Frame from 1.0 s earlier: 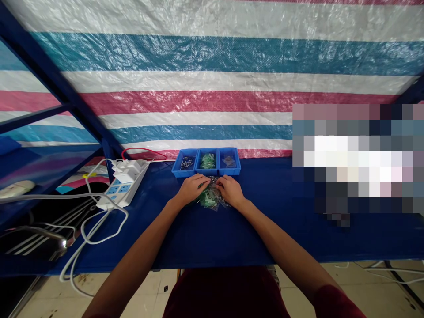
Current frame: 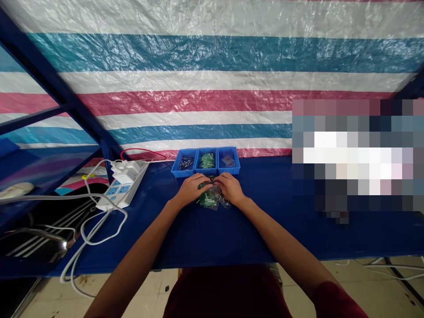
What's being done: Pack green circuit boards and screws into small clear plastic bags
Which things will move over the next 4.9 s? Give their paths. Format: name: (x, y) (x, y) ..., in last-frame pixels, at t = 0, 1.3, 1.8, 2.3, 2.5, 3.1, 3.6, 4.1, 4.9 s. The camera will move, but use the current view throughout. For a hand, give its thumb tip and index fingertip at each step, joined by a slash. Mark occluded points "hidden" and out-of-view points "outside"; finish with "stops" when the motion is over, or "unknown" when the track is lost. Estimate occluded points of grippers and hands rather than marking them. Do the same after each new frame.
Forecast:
left hand: (212, 185)/(211, 184) (210, 179)/(209, 181) (210, 177)/(210, 179) (209, 178)/(208, 177) (210, 178)/(209, 175) (212, 180)/(211, 178) (209, 179)/(210, 178) (207, 178)/(213, 176) (210, 178)/(209, 177)

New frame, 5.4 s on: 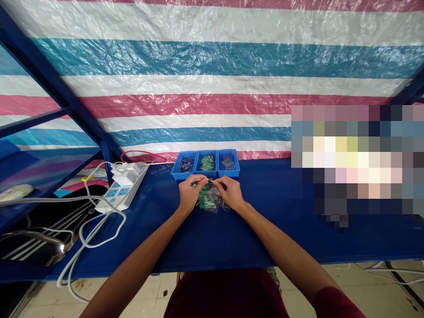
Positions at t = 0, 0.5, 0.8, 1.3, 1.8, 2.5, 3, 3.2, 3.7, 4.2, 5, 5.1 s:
left hand: (207, 179)/(206, 179) (207, 177)/(210, 179) (210, 182)/(209, 182) (212, 183)/(209, 185) (214, 188)/(214, 184) (206, 178)/(209, 178) (210, 182)/(208, 183) (210, 182)/(209, 184) (208, 180)/(208, 181) (209, 181)/(209, 181) (210, 183)/(212, 182) (210, 183)/(212, 183)

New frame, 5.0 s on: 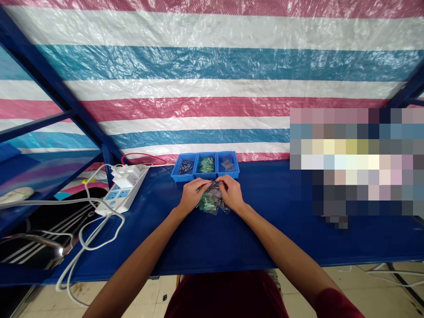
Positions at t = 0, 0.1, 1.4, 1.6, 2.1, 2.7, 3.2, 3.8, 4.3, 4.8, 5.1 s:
small clear bag with green circuit board: hidden hidden hidden hidden hidden hidden hidden (201, 184) (212, 179) (209, 182) (208, 183)
bunch of small screws: (207, 184) (207, 184) (201, 181) (201, 181) (185, 169) (187, 167) (187, 167) (187, 167) hidden hidden hidden
left hand: (210, 184)/(212, 184) (210, 185)/(212, 185) (205, 180)/(205, 181) (204, 179)/(203, 180) (182, 174)/(185, 172) (200, 186)/(193, 183) (199, 190)/(199, 184) (195, 182)/(201, 180) (207, 180)/(203, 178) (210, 183)/(204, 190) (209, 181)/(206, 173)
right hand: (220, 181)/(215, 182) (217, 183)/(213, 183) (215, 182)/(216, 189) (216, 181)/(217, 189) (216, 182)/(217, 190) (216, 182)/(218, 190) (215, 182)/(218, 191) (216, 182)/(219, 191) (214, 184)/(214, 185) (216, 184)/(213, 185) (216, 185)/(210, 177)

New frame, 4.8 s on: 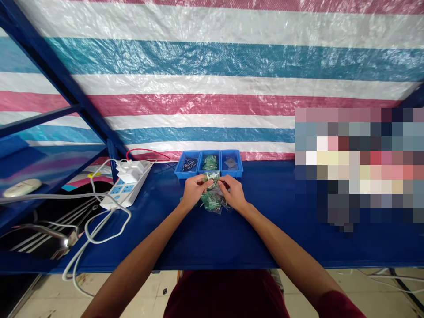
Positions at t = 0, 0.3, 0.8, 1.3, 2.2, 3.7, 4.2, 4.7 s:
small clear bag with green circuit board: (213, 179) (212, 180) (215, 181) (213, 179) (213, 178) (214, 180) (215, 180) (210, 161)
left hand: (213, 180)/(208, 188) (213, 179)/(209, 170) (214, 180)/(211, 186) (207, 173)/(213, 182) (212, 179)/(210, 178) (210, 177)/(208, 180) (211, 179)/(214, 182) (210, 159)/(207, 151)
right hand: (220, 182)/(217, 183) (220, 183)/(214, 175) (222, 180)/(218, 182) (221, 180)/(219, 182) (216, 183)/(216, 182) (222, 179)/(216, 180) (222, 178)/(220, 181) (225, 176)/(221, 173)

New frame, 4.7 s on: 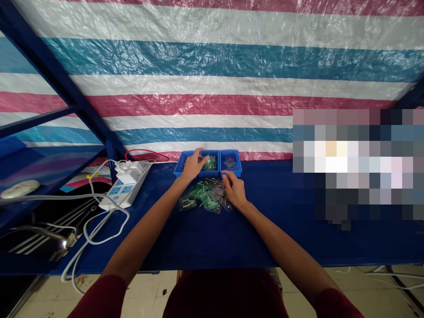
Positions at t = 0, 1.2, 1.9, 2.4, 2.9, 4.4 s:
left hand: (208, 159)/(205, 152) (210, 213)/(210, 185) (204, 196)/(206, 181) (202, 186)/(206, 175) (206, 180)/(209, 180) (206, 180)/(207, 181)
right hand: (224, 177)/(220, 174) (214, 219)/(212, 184) (210, 198)/(215, 180) (213, 196)/(214, 176) (221, 186)/(220, 186) (215, 178)/(214, 180)

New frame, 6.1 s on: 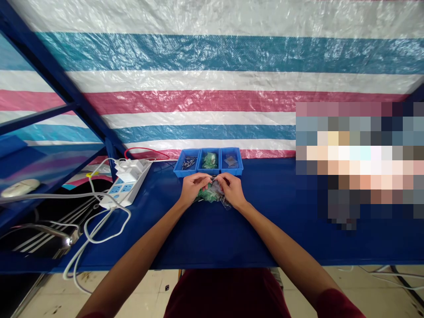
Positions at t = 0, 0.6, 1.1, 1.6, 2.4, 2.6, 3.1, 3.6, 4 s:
right hand: (219, 177)/(216, 181) (223, 175)/(219, 180) (215, 181)/(213, 182) (212, 184)/(211, 185) (219, 177)/(219, 187) (219, 176)/(219, 187) (215, 180)/(213, 182) (216, 179)/(214, 183) (218, 177)/(216, 184)

